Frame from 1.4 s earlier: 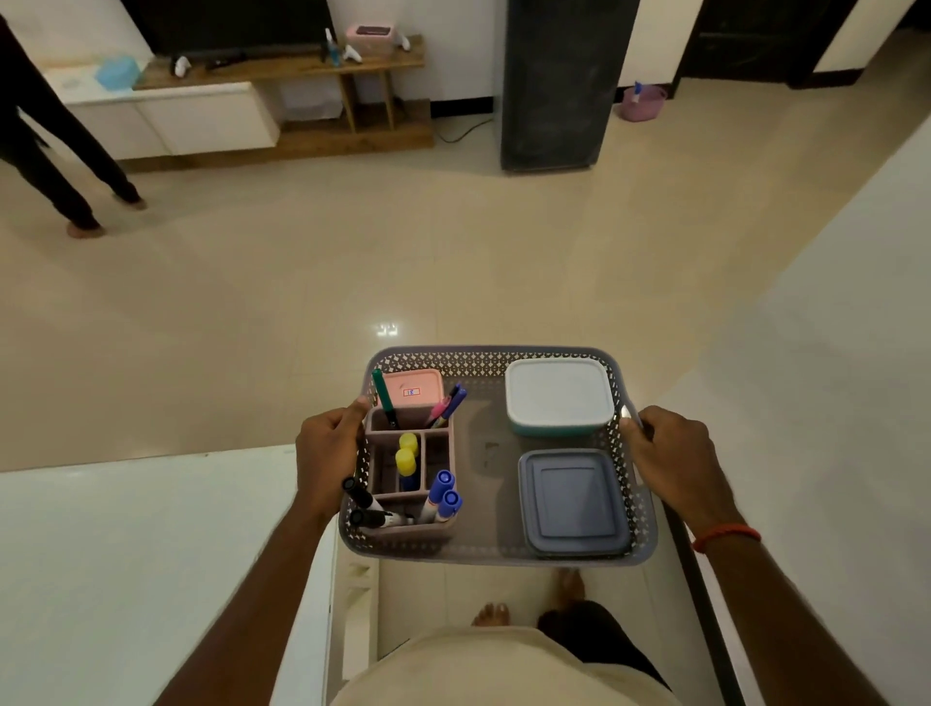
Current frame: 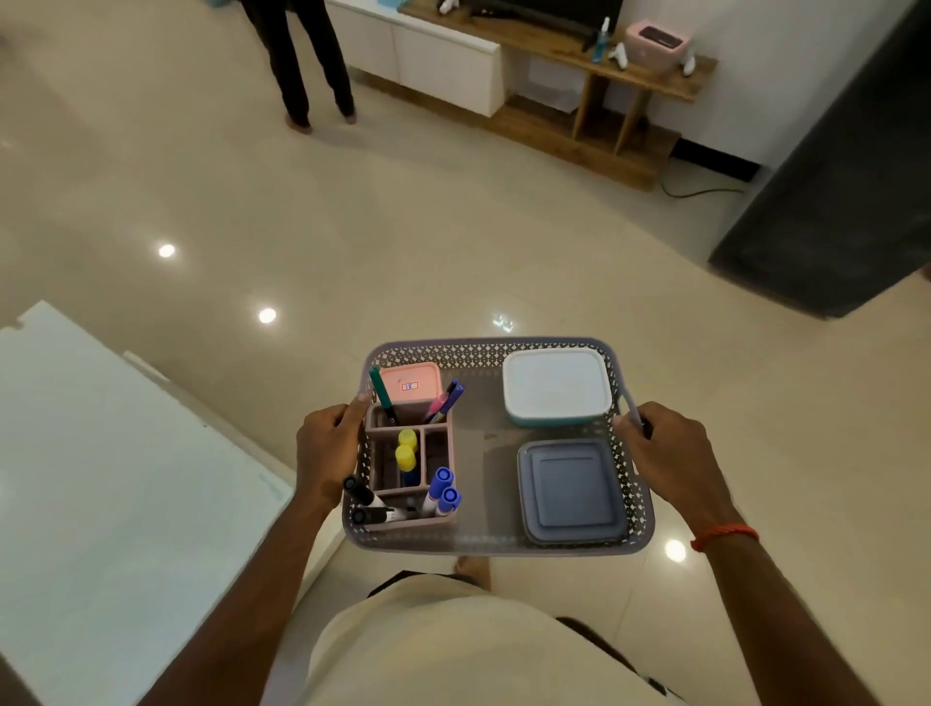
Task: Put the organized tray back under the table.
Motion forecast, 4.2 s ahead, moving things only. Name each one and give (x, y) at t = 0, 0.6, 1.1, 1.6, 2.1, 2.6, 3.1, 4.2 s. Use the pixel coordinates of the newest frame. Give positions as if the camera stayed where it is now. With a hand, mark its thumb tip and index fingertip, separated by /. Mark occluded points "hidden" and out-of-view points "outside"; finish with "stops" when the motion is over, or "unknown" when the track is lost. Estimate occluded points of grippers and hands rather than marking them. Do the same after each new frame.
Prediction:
gray plastic tray with containers and pen organizer: (495, 445) (478, 303) (449, 225) (371, 186) (330, 158) (297, 154) (251, 204) (202, 285)
left hand: (364, 390)/(368, 434) (357, 295)/(370, 336) (339, 236)/(359, 265) (278, 224)/(305, 239) (260, 213)/(294, 215) (265, 219)/(298, 208) (245, 276)/(279, 270) (229, 342)/(250, 323)
right hand: (618, 415)/(629, 439) (556, 252)/(572, 266) (509, 170)/(514, 181) (413, 125)/(423, 136) (338, 99)/(348, 107) (269, 106)/(284, 109) (214, 152)/(211, 162) (163, 247)/(159, 255)

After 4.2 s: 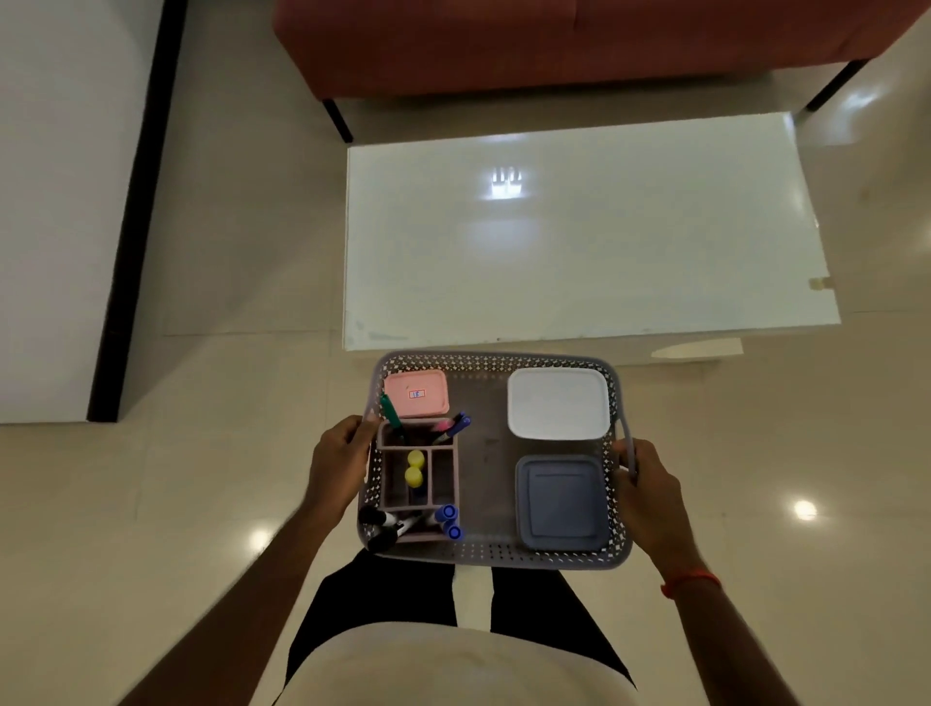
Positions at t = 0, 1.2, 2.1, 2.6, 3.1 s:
gray plastic tray with containers and pen organizer: (493, 459) (462, 414) (472, 370) (467, 360) hidden
left hand: (372, 414)/(371, 452) (394, 402)/(413, 416) (433, 468)/(433, 463) (408, 357)/(411, 352) (426, 461)/(429, 456)
right hand: (623, 474)/(613, 459) (504, 423)/(522, 408) (514, 385)/(528, 379) (505, 363)/(512, 359) (519, 347)/(513, 344)

